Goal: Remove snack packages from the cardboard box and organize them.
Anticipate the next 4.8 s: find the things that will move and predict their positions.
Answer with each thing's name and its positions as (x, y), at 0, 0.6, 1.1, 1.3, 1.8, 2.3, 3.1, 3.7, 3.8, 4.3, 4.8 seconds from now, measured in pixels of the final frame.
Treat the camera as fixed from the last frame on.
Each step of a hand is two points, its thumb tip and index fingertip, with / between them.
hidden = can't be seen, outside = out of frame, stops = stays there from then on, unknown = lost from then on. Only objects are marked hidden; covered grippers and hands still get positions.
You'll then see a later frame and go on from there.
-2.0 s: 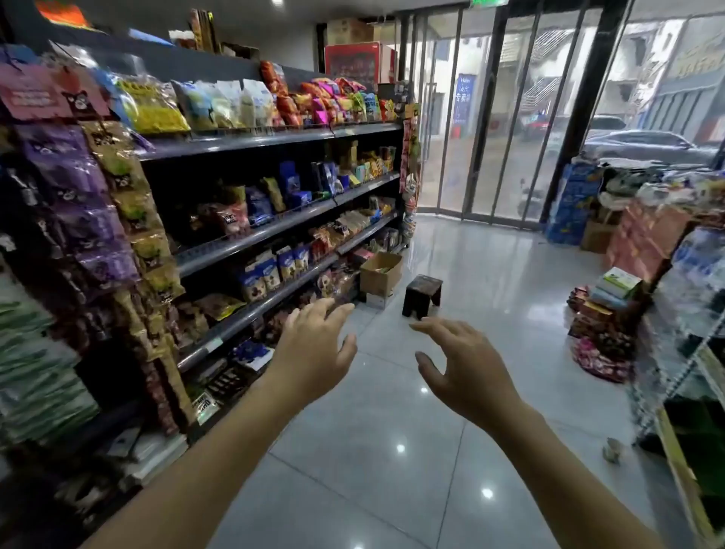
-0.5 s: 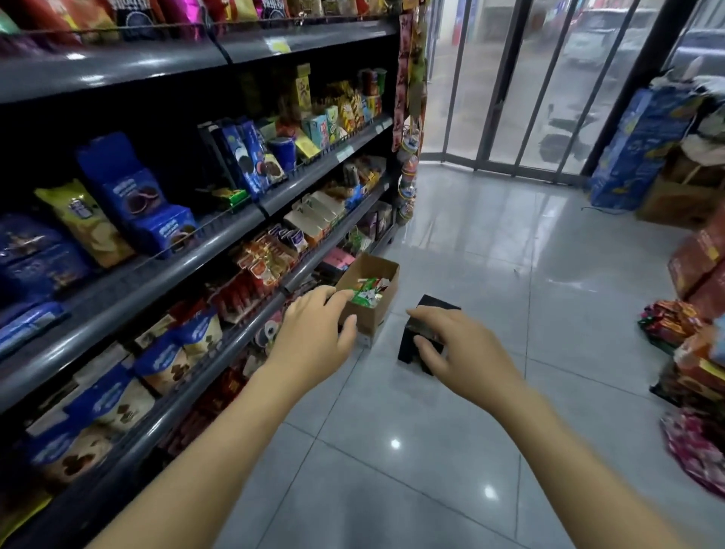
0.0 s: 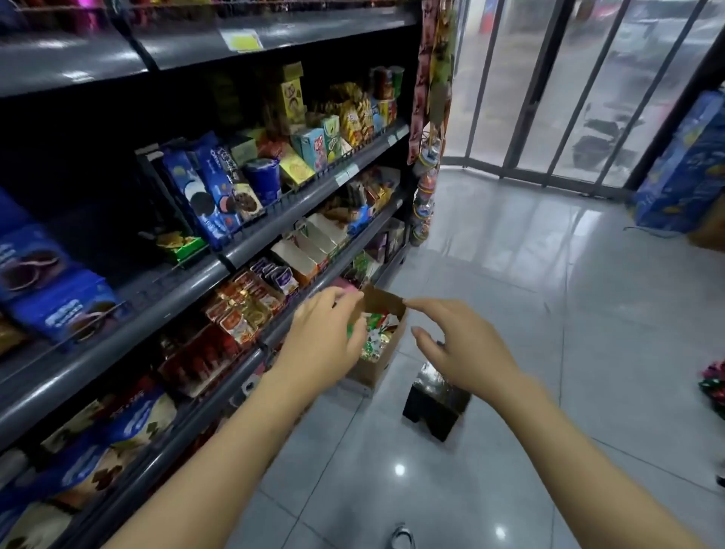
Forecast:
left hand: (363, 314)/(362, 288) (360, 209)/(359, 199) (352, 176)/(354, 171) (351, 179)/(352, 171) (346, 202)/(342, 200) (348, 245)/(338, 242) (362, 311)/(353, 307) (355, 338)/(341, 343) (354, 342)/(341, 346) (358, 339)/(351, 346) (362, 337)/(346, 338)
right hand: (413, 323)/(402, 296) (392, 212)/(384, 200) (373, 176)/(370, 168) (368, 176)/(365, 169) (359, 192)/(356, 196) (353, 242)/(342, 241) (371, 308)/(363, 308) (359, 330)/(352, 328) (356, 331)/(349, 329) (361, 334)/(353, 328) (367, 333)/(357, 327)

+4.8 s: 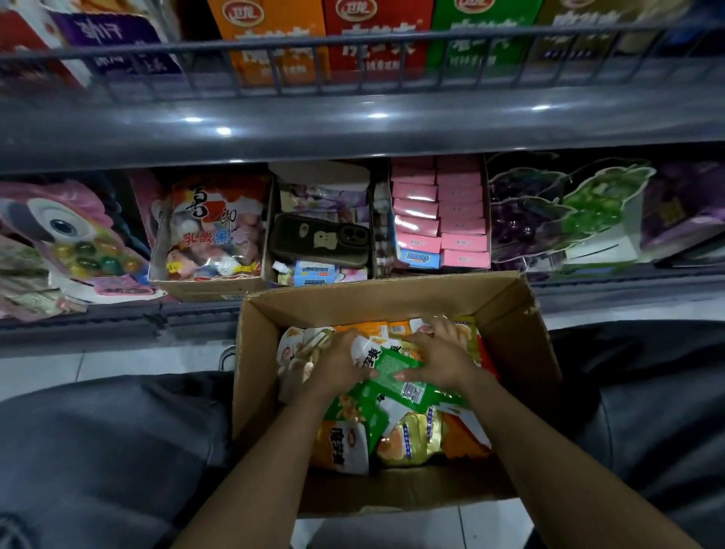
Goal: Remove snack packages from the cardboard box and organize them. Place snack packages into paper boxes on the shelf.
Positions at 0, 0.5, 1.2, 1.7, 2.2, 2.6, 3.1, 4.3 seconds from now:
green and white snack packet: (394, 376) (403, 387) (447, 362) (459, 267) hidden hidden hidden outside
gold and white snack packets: hidden hidden (475, 359) (375, 167) (336, 69) outside outside outside
orange and white snack packet: hidden hidden (335, 381) (383, 421) (392, 378) (405, 221) (404, 122) (364, 32)
left hand: (378, 367)/(359, 327) (378, 374)/(375, 334) (407, 354)/(407, 329) (406, 293)/(413, 256) (380, 172)/(384, 126) outside outside outside
right hand: (392, 374)/(403, 332) (393, 385)/(405, 341) (430, 345)/(414, 303) (439, 193)/(506, 73) (415, 125)/outside (410, 101)/outside outside outside

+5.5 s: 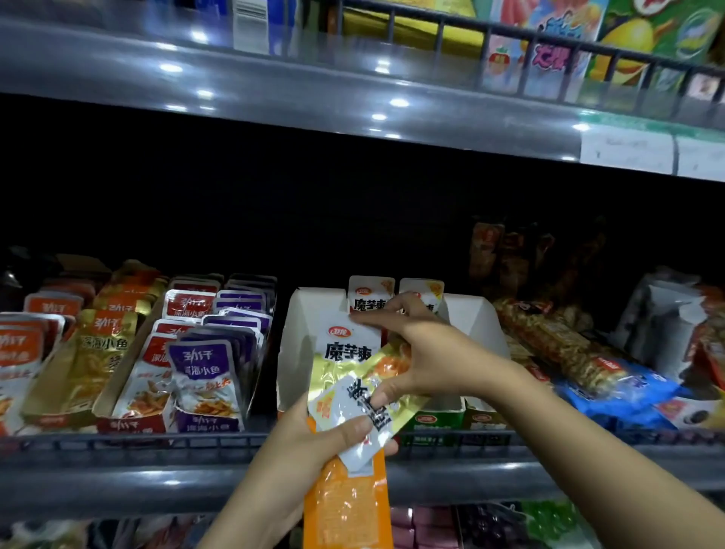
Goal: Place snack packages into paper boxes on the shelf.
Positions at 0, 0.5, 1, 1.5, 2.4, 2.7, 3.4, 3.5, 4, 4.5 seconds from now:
gold and white snack packets: (360, 396) (402, 378) (436, 391) (414, 399) (400, 435) (389, 440) (416, 422) (454, 405) (490, 309) (468, 336)
orange and white snack packet: (348, 507) (359, 518) (361, 488) (358, 476) (376, 513) (356, 509) (355, 512) (391, 514) (419, 476) (414, 467)
left hand: (372, 434)/(367, 385) (392, 471)/(390, 409) (355, 389)/(353, 338) (344, 391)/(347, 346) (366, 411)/(370, 394) (357, 410)/(367, 386) (397, 432)/(397, 404) (423, 427)/(420, 395) (475, 406)/(488, 368) (475, 414)/(474, 379)
right hand: (367, 401)/(347, 309) (384, 352)/(392, 368) (426, 347)/(427, 348) (396, 363)/(396, 357) (389, 392)/(384, 367) (373, 401)/(376, 372) (403, 391)/(411, 341) (438, 366)/(446, 331) (478, 282)/(483, 282) (473, 310)/(471, 292)

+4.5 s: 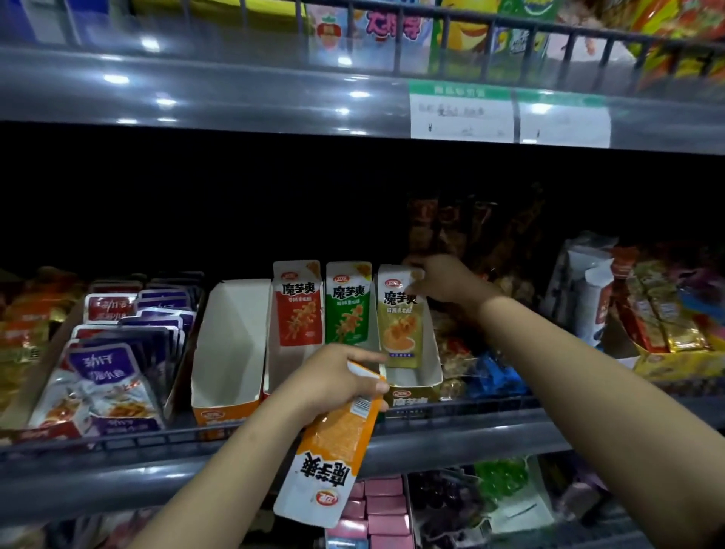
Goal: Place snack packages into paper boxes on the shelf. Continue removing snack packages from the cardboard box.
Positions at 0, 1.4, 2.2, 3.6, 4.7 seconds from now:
gold and white snack packets: (401, 315) (406, 292) stops
orange and white snack packet: (332, 447) (267, 350) (251, 287) (247, 319) (247, 319)
left hand: (388, 392)/(394, 358) (194, 327)/(234, 344) (244, 396)/(258, 366) (234, 418)/(249, 380) outside
right hand: (404, 288)/(406, 270) (290, 334)/(298, 350) (249, 256)/(255, 229) (239, 290)/(243, 269) outside

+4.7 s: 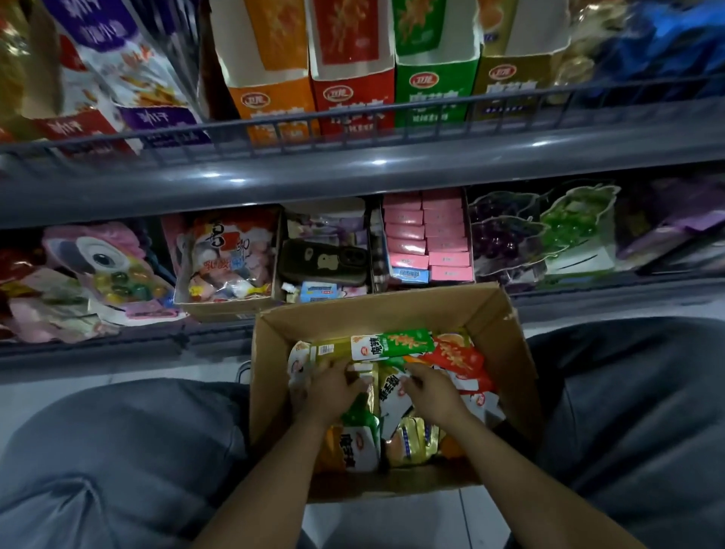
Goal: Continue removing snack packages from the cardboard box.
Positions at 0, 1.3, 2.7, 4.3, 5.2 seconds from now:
green and white snack packet: (392, 344) (410, 347) (367, 338) (480, 210) (387, 266)
green and white snack packet: hidden hidden hidden (412, 258) (347, 286)
gold and white snack packet: hidden (410, 403) (338, 372) (323, 319) (353, 352)
orange and white snack packet: hidden hidden (344, 302) (294, 278) (313, 298)
left hand: (369, 374)/(352, 359) (391, 357)/(373, 348) (342, 344)/(339, 325) (294, 282)/(309, 264) (355, 294)/(361, 291)
right hand: (401, 377)/(405, 362) (425, 355)/(441, 343) (393, 327)/(397, 319) (504, 217)/(490, 214) (401, 271)/(394, 267)

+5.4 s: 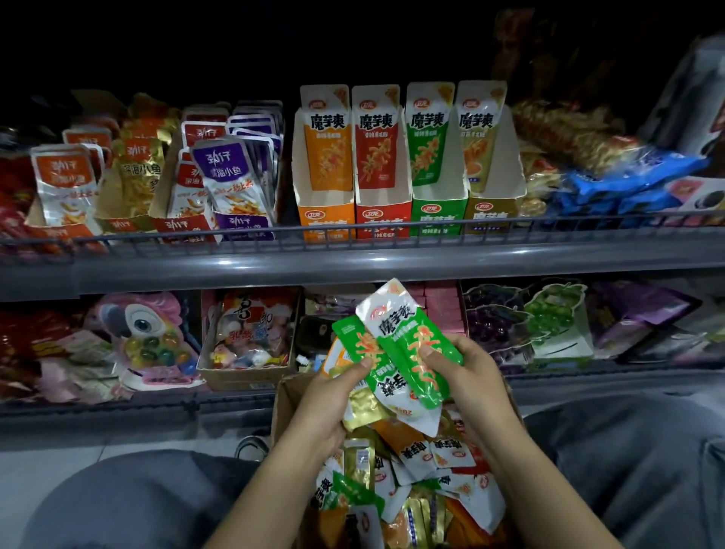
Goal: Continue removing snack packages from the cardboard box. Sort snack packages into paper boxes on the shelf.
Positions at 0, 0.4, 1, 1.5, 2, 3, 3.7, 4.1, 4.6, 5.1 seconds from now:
green and white snack packet: (410, 342) (437, 374) (391, 361) (417, 373) (391, 331) (493, 63) (420, 110) (419, 104) (408, 53) (408, 53)
green and white snack packet: (379, 374) (375, 376) (400, 369) (419, 375) (394, 335) (495, 68) (421, 111) (420, 104) (409, 52) (409, 52)
gold and white snack packet: (362, 408) (336, 403) (348, 394) (364, 397) (352, 375) (421, 249) (385, 210) (386, 206) (387, 210) (382, 234)
orange and white snack packet: (335, 360) (325, 348) (338, 339) (336, 339) (305, 318) (375, 204) (341, 175) (339, 171) (345, 167) (370, 159)
left hand: (376, 365)/(376, 359) (359, 366)/(365, 357) (373, 360)/(370, 338) (369, 355)/(365, 340) (346, 328)/(336, 303) (390, 206)/(375, 190) (349, 176)/(335, 151) (345, 178)/(338, 159) (349, 177)/(344, 163) (341, 190)/(341, 172)
right hand: (420, 348)/(420, 339) (441, 360)/(420, 339) (383, 337)/(395, 337) (399, 354)/(384, 341) (415, 333)/(418, 304) (486, 111)/(504, 70) (430, 126)/(420, 110) (437, 95)/(434, 84) (412, 108)/(415, 111) (407, 126)/(402, 138)

